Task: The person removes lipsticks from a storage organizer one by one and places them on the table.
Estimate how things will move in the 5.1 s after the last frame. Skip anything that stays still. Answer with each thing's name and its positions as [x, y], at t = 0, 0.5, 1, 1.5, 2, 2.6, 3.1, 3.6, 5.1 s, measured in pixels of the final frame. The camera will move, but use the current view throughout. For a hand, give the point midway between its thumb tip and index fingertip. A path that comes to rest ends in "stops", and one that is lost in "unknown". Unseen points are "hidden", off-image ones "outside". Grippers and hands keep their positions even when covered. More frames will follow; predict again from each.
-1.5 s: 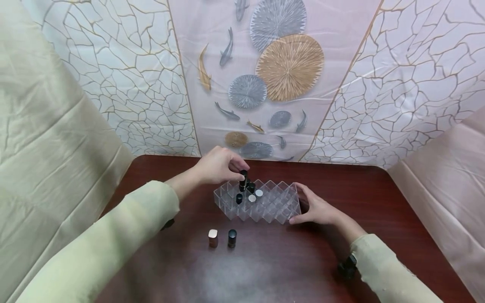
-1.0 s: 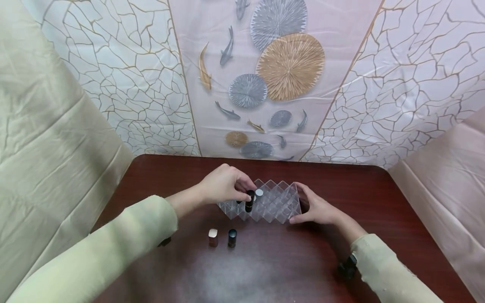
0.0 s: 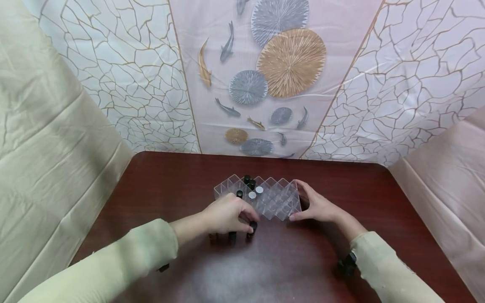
left hand: [260, 225] [261, 233] [260, 233] [259, 230] [256, 211] [248, 197] [245, 193] [246, 193] [247, 189]

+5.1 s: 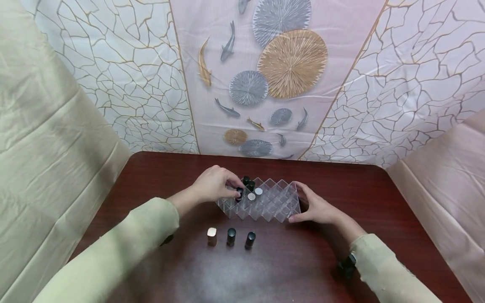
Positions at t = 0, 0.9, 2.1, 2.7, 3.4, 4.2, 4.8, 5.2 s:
black lipstick with silver band: [239, 195] [243, 192] [265, 218] [268, 231] [268, 240] stops
left hand: [247, 191] [250, 185] [273, 211] [277, 226] [277, 237] [275, 240] [271, 228] [258, 207]

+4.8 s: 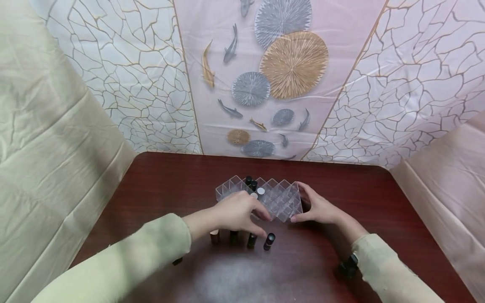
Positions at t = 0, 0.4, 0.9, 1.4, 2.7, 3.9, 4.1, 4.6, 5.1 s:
left hand: [273, 227] [260, 206] [243, 192] [233, 188] [236, 191] stops

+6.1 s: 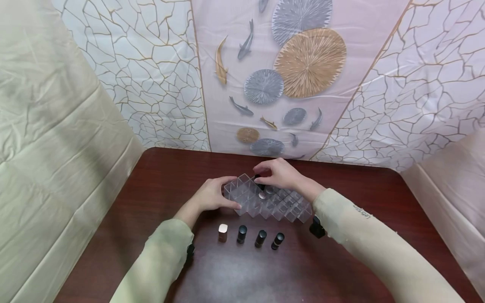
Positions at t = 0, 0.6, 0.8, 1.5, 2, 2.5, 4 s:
black lipstick: [257, 178] [257, 178] [257, 178] [259, 170] [271, 174] [290, 189] [300, 237]
right hand: [259, 175] [259, 177] [258, 175] [263, 163] [275, 163] [295, 179] [306, 229]

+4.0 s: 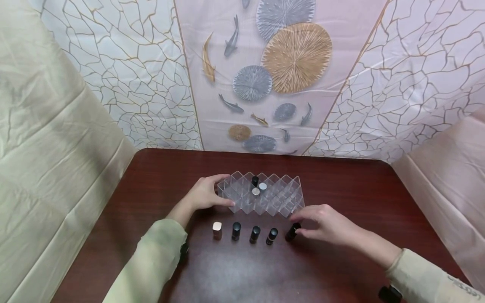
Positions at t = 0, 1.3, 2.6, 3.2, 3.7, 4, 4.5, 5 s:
right hand: [298, 224] [296, 219] [267, 178] [259, 176] [259, 179] [258, 180] [257, 178] [259, 171]

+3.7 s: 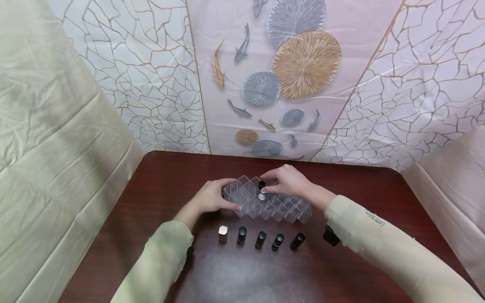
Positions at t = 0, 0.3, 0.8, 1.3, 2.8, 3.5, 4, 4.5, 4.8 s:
black lipstick: [261, 185] [261, 185] [262, 185] [262, 183] [291, 189] [307, 202] [320, 213] [326, 225] [323, 234]
right hand: [266, 184] [265, 184] [264, 183] [265, 176] [297, 180] [315, 194] [327, 206] [334, 220] [331, 228]

